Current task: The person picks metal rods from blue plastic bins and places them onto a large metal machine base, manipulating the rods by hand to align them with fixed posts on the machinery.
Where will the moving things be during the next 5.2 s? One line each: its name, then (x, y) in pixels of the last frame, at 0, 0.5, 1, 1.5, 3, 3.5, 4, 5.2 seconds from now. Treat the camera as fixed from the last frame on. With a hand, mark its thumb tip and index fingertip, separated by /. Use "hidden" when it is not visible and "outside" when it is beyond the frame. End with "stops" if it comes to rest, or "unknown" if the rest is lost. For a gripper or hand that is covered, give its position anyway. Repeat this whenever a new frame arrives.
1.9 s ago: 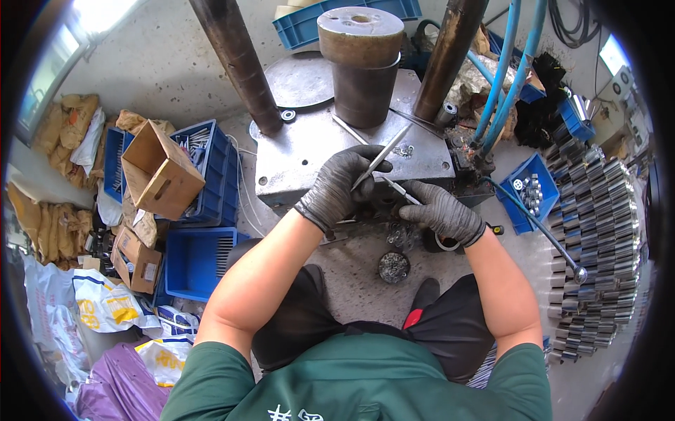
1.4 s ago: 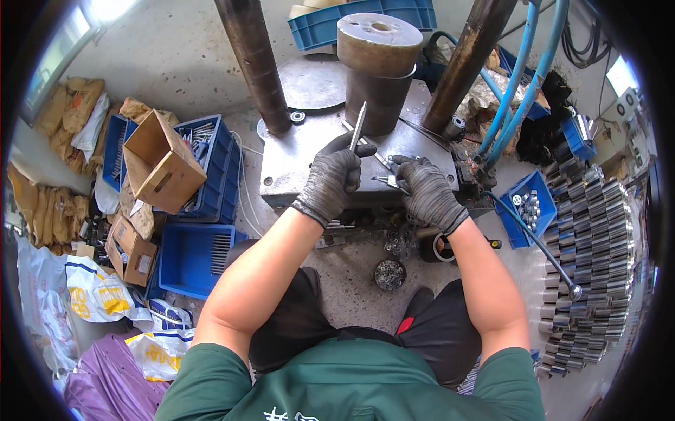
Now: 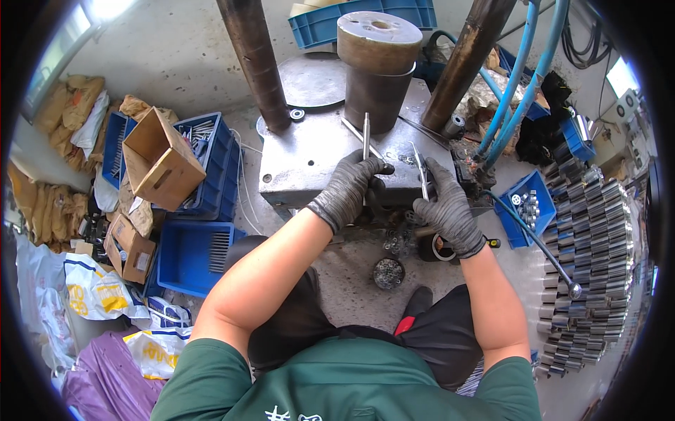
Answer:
steel rod: (366, 154) (360, 156) (363, 152) (385, 163) (377, 178) (297, 143) (288, 142) (288, 142)
steel rod: (364, 141) (364, 141) (364, 141) (364, 141) (364, 141) (364, 141) (364, 141) (356, 152)
metal snap ring pliers: (423, 177) (409, 184) (410, 182) (440, 177) (411, 199) (392, 193) (394, 184) (453, 173)
left hand: (382, 162)/(380, 163) (377, 160)/(373, 161) (379, 161)/(379, 160) (379, 170)/(384, 154) (380, 172)/(389, 174) (301, 142)/(304, 124) (337, 157)/(345, 136) (372, 152)/(371, 149)
right hand: (418, 201)/(426, 160) (424, 197)/(411, 168) (426, 194)/(414, 168) (437, 187)/(436, 161) (414, 226)/(400, 196) (399, 198)/(397, 177) (404, 195)/(402, 179) (433, 189)/(440, 173)

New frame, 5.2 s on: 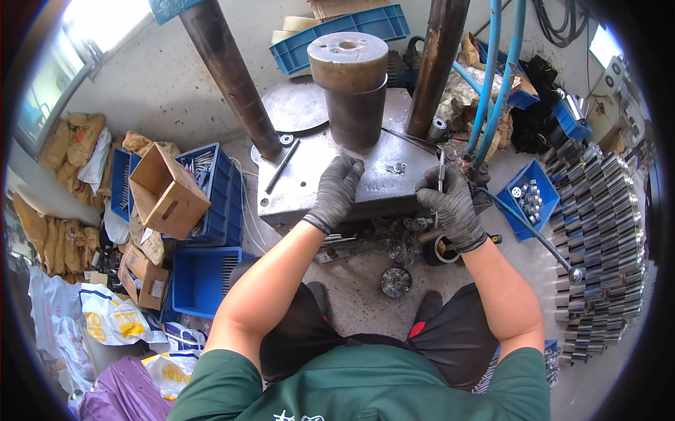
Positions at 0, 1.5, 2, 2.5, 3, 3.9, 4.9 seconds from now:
steel rod: (348, 168) (348, 172) (354, 172) (390, 182) (391, 192) (395, 192) (393, 181)
metal snap ring pliers: (441, 177) (396, 195) (401, 195) (451, 190) (448, 202) (424, 209) (410, 205)
left hand: (364, 167)/(364, 163) (364, 177)/(361, 179) (373, 182)/(369, 182) (383, 190)/(387, 179) (384, 195)/(387, 187) (392, 196)/(393, 191) (385, 187)/(391, 179)
right hand: (423, 195)/(429, 179) (418, 214)/(403, 182) (424, 206)/(405, 181) (450, 202)/(445, 177) (457, 219)/(443, 191) (434, 226)/(420, 200) (421, 224)/(409, 203)

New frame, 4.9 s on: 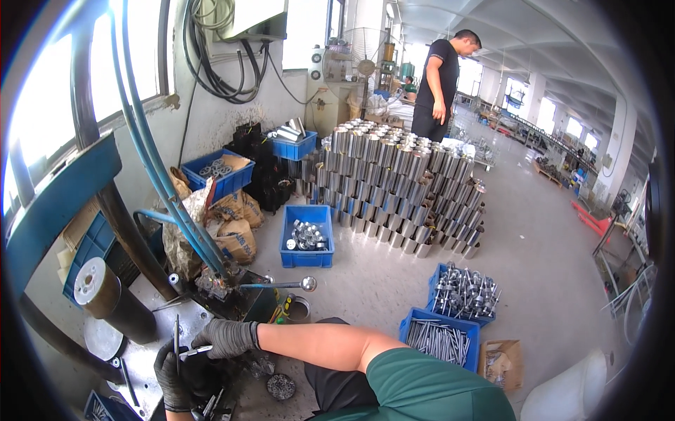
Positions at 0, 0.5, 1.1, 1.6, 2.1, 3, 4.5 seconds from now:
steel rod: (177, 345) (176, 345) (171, 347) (169, 349) (175, 344) (154, 346) (170, 349)
metal snap ring pliers: (197, 350) (194, 351) (190, 354) (192, 356) (202, 347) (200, 346) (190, 324)
left hand: (170, 356)/(177, 344) (165, 359)/(174, 346) (165, 359)/(172, 348) (163, 362)/(171, 349) (171, 358)/(176, 343) (149, 357)/(152, 341) (182, 348)/(184, 346)
right hand: (214, 355)/(198, 349) (212, 354)/(195, 348) (206, 357)/(190, 349) (206, 359)/(189, 350) (213, 356)/(196, 347) (210, 361)/(197, 353) (189, 346)/(180, 331)

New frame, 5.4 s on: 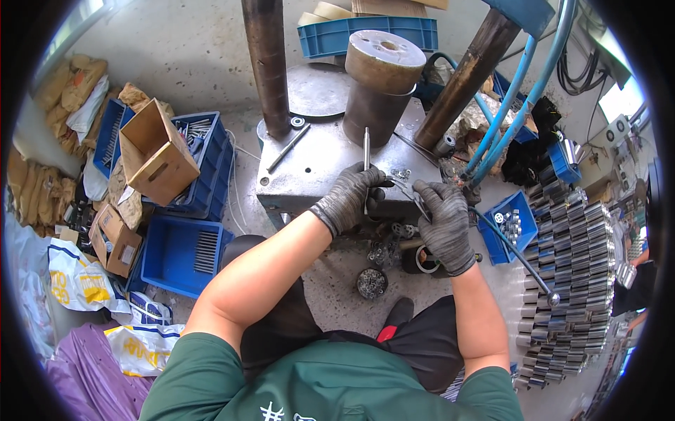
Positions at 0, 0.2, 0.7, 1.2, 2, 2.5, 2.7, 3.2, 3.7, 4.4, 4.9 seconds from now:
steel rod: (367, 168) (369, 168) (383, 170) (368, 181) (391, 204) (396, 202) (396, 199) (386, 203) (392, 204) (389, 202) (276, 141)
metal snap ring pliers: (412, 197) (411, 197) (437, 192) (415, 199) (412, 217) (415, 215) (415, 215) (416, 216) (423, 215) (425, 218) (445, 197)
left hand: (384, 172)/(378, 172) (385, 173)/(381, 175) (383, 176)/(385, 166) (353, 188)/(368, 175) (396, 197)/(396, 202) (401, 200)/(401, 201) (398, 196)/(397, 197) (389, 194)/(394, 199) (395, 191)/(402, 200) (393, 188)/(402, 197) (294, 139)/(294, 130)
right hand: (430, 215)/(420, 185) (431, 214)/(419, 185) (433, 205)/(433, 181) (421, 212)/(416, 186) (418, 234)/(404, 208) (423, 236)/(409, 211) (421, 234)/(407, 210) (423, 236)/(410, 209) (425, 234)/(416, 208) (424, 239)/(414, 213) (440, 215)/(436, 200)

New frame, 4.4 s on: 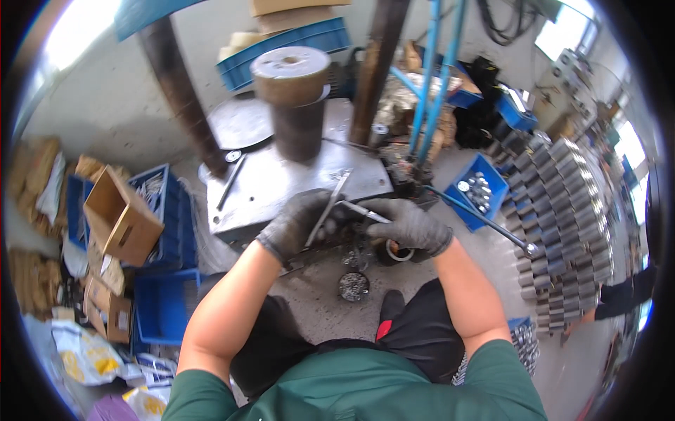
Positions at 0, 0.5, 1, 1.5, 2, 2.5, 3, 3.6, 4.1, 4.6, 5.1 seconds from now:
steel rod: (231, 182) (231, 182) (225, 187) (242, 171) (235, 175) (223, 176) (182, 171) (215, 167) (244, 163) (174, 188) (165, 321)
steel rod: (328, 208) (217, 183) (214, 185) (242, 167) (236, 171) (226, 171) (188, 165) (217, 162) (244, 161) (176, 181) (167, 315)
metal snap ring pliers: (367, 213) (396, 187) (428, 193) (439, 177) (436, 239) (577, 225) hidden hidden hidden (442, 223) (436, 260)
left hand: (327, 195)/(339, 200) (232, 176)/(231, 167) (223, 181)/(219, 172) (235, 176)/(227, 160) (240, 180)/(234, 168) (234, 178)/(227, 164) (233, 156)/(227, 146) (228, 157)/(241, 155) (234, 157)/(240, 153) (197, 172)/(192, 162) (171, 312)/(168, 306)
right hand: (371, 233)/(357, 211) (384, 204)/(378, 191) (408, 204)/(402, 196) (414, 187)/(407, 179) (427, 245)/(422, 236) (569, 219)/(566, 221) (492, 221)/(494, 219) (433, 246)/(427, 242) (437, 253)/(431, 249) (438, 252)/(435, 250) (439, 264)/(430, 257)

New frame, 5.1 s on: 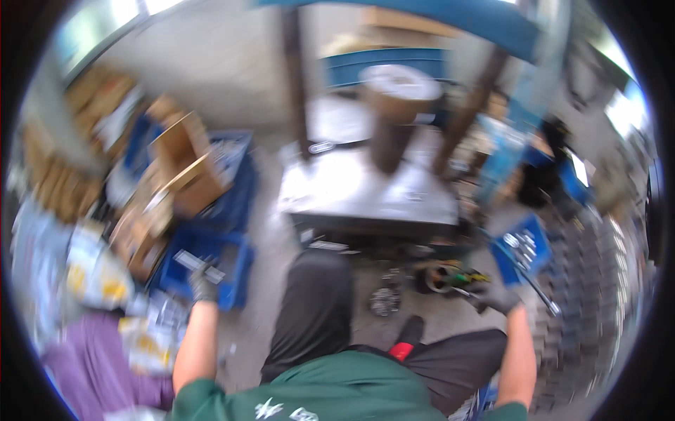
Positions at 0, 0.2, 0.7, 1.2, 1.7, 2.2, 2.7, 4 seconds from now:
steel rod: (198, 268) (199, 289) (199, 292) (235, 290) hidden hidden hidden hidden
steel rod: (201, 264) (200, 285) (201, 288) (236, 286) hidden hidden hidden hidden
metal snap ring pliers: (470, 297) (467, 291) (456, 282) (474, 290) (453, 275) (433, 193) (439, 187) (439, 187)
left hand: (206, 263)/(205, 256) (204, 280)/(200, 280) (224, 283)/(223, 286) (238, 284)/(236, 289) (229, 284)/(225, 287) (220, 221)/(223, 219) (374, 223)/(379, 210) (348, 249)/(354, 249)
right hand: (471, 302)/(464, 293) (479, 297)/(470, 291) (477, 282)/(471, 280) (476, 289)/(473, 285) (466, 289)/(460, 273) (434, 204)/(438, 190) (458, 258)/(457, 244) (421, 387)/(420, 387)

